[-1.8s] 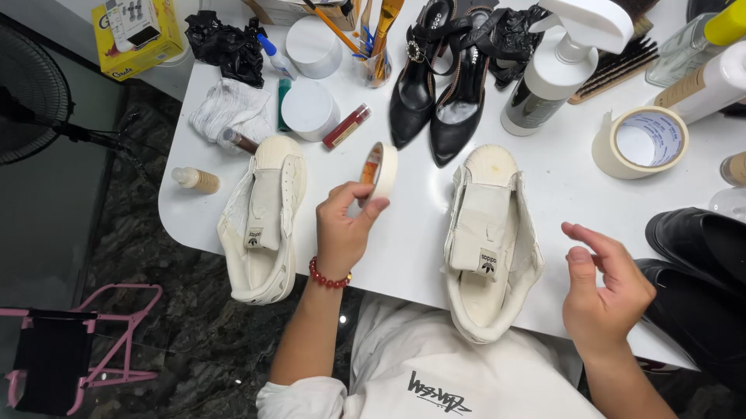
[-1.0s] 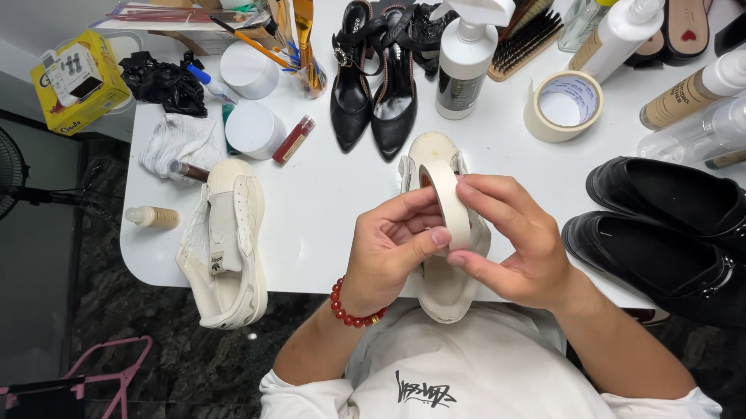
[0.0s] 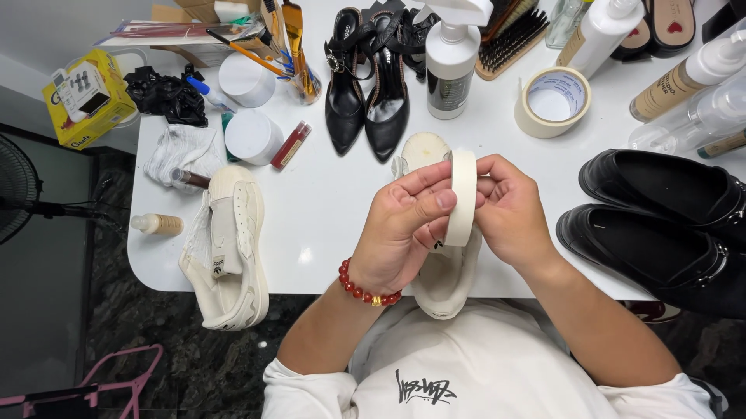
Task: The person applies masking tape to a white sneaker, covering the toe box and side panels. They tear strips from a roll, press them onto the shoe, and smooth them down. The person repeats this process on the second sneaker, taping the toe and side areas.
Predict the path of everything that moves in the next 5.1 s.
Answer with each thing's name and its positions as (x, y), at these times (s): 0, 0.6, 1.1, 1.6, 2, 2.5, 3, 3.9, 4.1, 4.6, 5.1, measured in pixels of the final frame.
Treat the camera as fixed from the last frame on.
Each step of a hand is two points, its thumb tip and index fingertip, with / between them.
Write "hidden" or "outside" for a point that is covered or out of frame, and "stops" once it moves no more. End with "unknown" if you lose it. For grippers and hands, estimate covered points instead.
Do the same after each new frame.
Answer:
narrow masking tape roll with orange core: (462, 198) (428, 174) (429, 190) (435, 206) (426, 213) (422, 225) (423, 231) (415, 235) (418, 239) (420, 235) (418, 232)
left hand: (445, 192)/(461, 165) (380, 166)/(410, 167) (372, 175)/(414, 174) (452, 237)/(457, 194) (460, 260)/(456, 240) (452, 272)/(448, 252) (453, 277)/(450, 253) (454, 275)/(448, 251) (456, 280)/(450, 260) (457, 276)/(452, 252) (448, 278)/(444, 254)
right hand: (459, 191)/(459, 176) (473, 207)/(457, 219) (476, 214)/(477, 205) (479, 227)/(475, 212) (471, 231)/(470, 214) (466, 235)/(465, 220) (469, 236)/(468, 221) (461, 243)/(460, 227) (465, 240)/(467, 230) (448, 254)/(467, 235) (458, 246)/(461, 223)

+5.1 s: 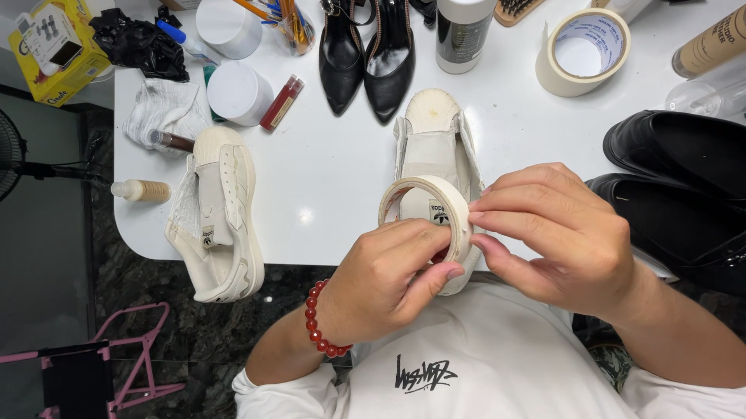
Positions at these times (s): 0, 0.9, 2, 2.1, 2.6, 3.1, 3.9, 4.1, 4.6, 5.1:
narrow masking tape roll with orange core: (425, 219) (426, 210) (385, 234) (385, 230) (395, 222) (401, 262) (408, 292) (421, 317) (436, 319) (428, 315)
strip of masking tape: hidden hidden (466, 177) (458, 179) (436, 204) (455, 221) (497, 271) (497, 279) (503, 277) (487, 266)
left hand: (458, 271)/(455, 244) (436, 257)/(450, 228) (392, 290)/(370, 263) (394, 282)/(373, 257) (412, 266)/(393, 224) (417, 257)/(420, 234) (427, 288)/(434, 272) (437, 298)/(444, 282) (439, 303)/(440, 287) (426, 290)/(428, 279)
right hand: (471, 237)/(477, 213) (471, 234)/(474, 205) (508, 154)/(510, 146) (505, 159)/(505, 150) (474, 189)/(462, 177) (506, 204)/(487, 200) (558, 274)/(539, 256) (561, 275)/(544, 263) (560, 262)/(549, 258) (547, 254)/(538, 251)

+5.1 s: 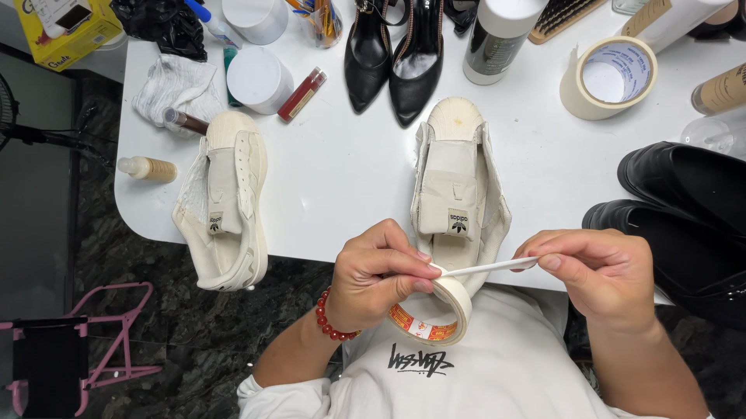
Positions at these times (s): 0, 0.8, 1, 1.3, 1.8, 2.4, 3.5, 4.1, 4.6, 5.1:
narrow masking tape roll with orange core: (428, 308) (400, 254) (392, 252) (387, 254) (392, 242) (400, 221) (493, 184) (472, 156) (470, 165) (472, 177)
strip of masking tape: (490, 268) (446, 226) (440, 227) (447, 227) (436, 216) (445, 184) (566, 138) (532, 104) (531, 116) (543, 142)
left hand: (429, 285)/(432, 274) (401, 258)/(393, 252) (396, 263)/(386, 254) (407, 265)/(396, 258) (397, 254)/(382, 247) (393, 220)/(378, 215) (509, 219)/(507, 208) (497, 175)/(507, 157) (508, 187)/(510, 163) (492, 207)/(508, 187)
right hand: (548, 262)/(539, 259) (564, 242)/(564, 222) (559, 245)/(555, 232) (554, 260)/(562, 227) (551, 212)/(549, 203) (569, 146)/(577, 137) (524, 224)/(559, 180) (507, 177)/(530, 152) (515, 189)/(528, 177) (510, 202)/(526, 182)

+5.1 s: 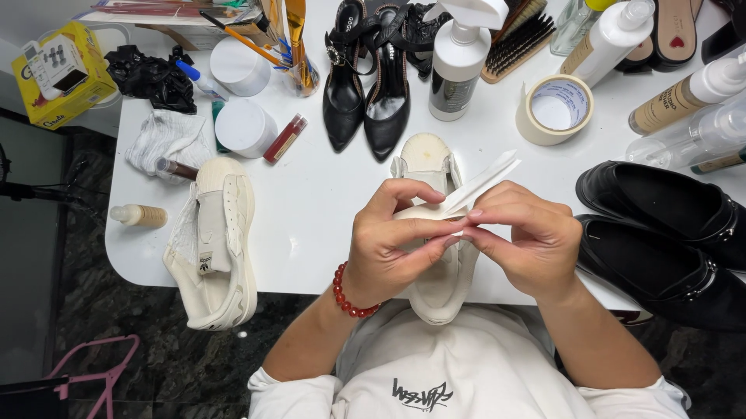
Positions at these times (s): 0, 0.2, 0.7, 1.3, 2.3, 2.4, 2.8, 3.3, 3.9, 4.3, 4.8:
narrow masking tape roll with orange core: (427, 215) (425, 215) (415, 213) (344, 221) (342, 228) (342, 228) (349, 237) (385, 268) (383, 266) (393, 284) (404, 274)
strip of masking tape: (480, 183) (479, 180) (468, 177) (378, 176) (398, 188) (398, 189) (408, 196) (452, 257) (473, 275) (477, 278) (478, 280)
left hand: (447, 240)/(456, 222) (450, 237)/(456, 220) (441, 228)/(445, 204) (362, 221)/(361, 206) (371, 226)/(368, 214) (370, 227)/(370, 216) (381, 235)/(370, 220) (423, 301)/(423, 291) (425, 294)/(429, 273) (430, 300)/(420, 270) (430, 279)/(433, 267)
right hand: (463, 235)/(472, 216) (461, 235)/(465, 222) (468, 230)/(481, 216) (509, 166)/(507, 153) (507, 156)/(514, 141) (507, 156)/(511, 141) (509, 161)/(517, 140) (463, 289)/(490, 198) (443, 287)/(439, 277) (452, 283)/(449, 277) (452, 286)/(452, 276)

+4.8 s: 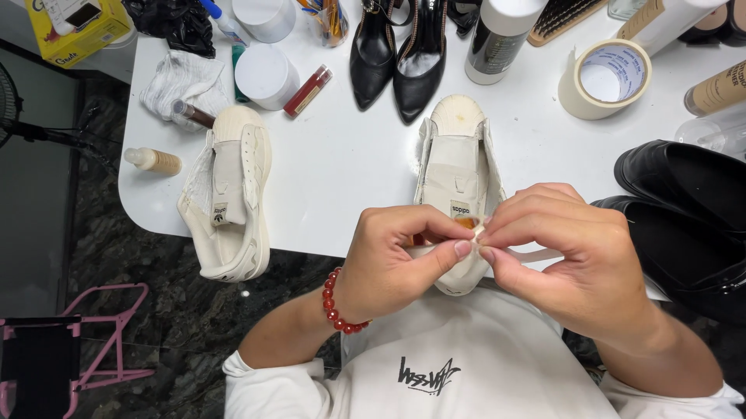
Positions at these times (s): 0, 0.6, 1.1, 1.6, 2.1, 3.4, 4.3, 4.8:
narrow masking tape roll with orange core: (449, 236) (372, 144) (375, 156) (394, 124) stops
white Adidas sneaker: (459, 192) (459, 192) (459, 192) (476, 194) (499, 181) (497, 223) stops
strip of masking tape: (519, 253) (541, 189) (539, 186) (481, 222) (502, 198) (469, 230) (466, 241) (457, 250)
left hand: (465, 247)/(469, 236) (382, 155)/(375, 143) (393, 156)/(387, 132) (492, 121)/(489, 99) (439, 174)/(410, 141) (459, 249)/(427, 221) (446, 257)/(419, 231) (438, 241)/(437, 197)
right hand: (488, 256)/(490, 246) (540, 202)/(541, 191) (541, 195)/(545, 171) (480, 234)/(476, 203) (507, 206)/(506, 188) (490, 235)/(494, 223) (478, 250)/(482, 239) (463, 255)/(472, 243)

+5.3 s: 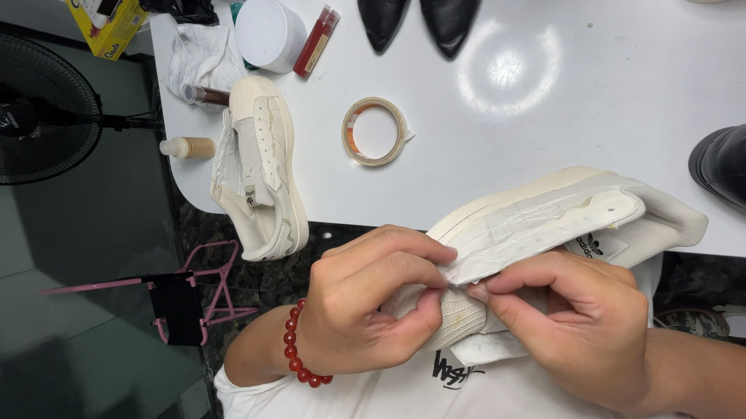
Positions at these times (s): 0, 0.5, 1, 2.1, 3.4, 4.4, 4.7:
white Adidas sneaker: (530, 247) (528, 243) (529, 245) (535, 240) (540, 239) (539, 233) (543, 234)
strip of masking tape: (471, 284) (464, 293) (457, 276) (456, 286) (465, 287) (465, 284) (483, 289)
left hand: (433, 286)/(436, 275) (443, 299)/(435, 282) (437, 285)/(454, 262) (437, 295)/(448, 270) (449, 290)/(446, 280) (439, 289)/(485, 250) (437, 291)/(479, 253)
right hand: (487, 290)/(490, 278) (479, 298)/(491, 286) (464, 286)/(473, 271) (482, 291)/(485, 277) (466, 284)/(490, 273) (469, 294)/(482, 276) (484, 297)/(498, 267)

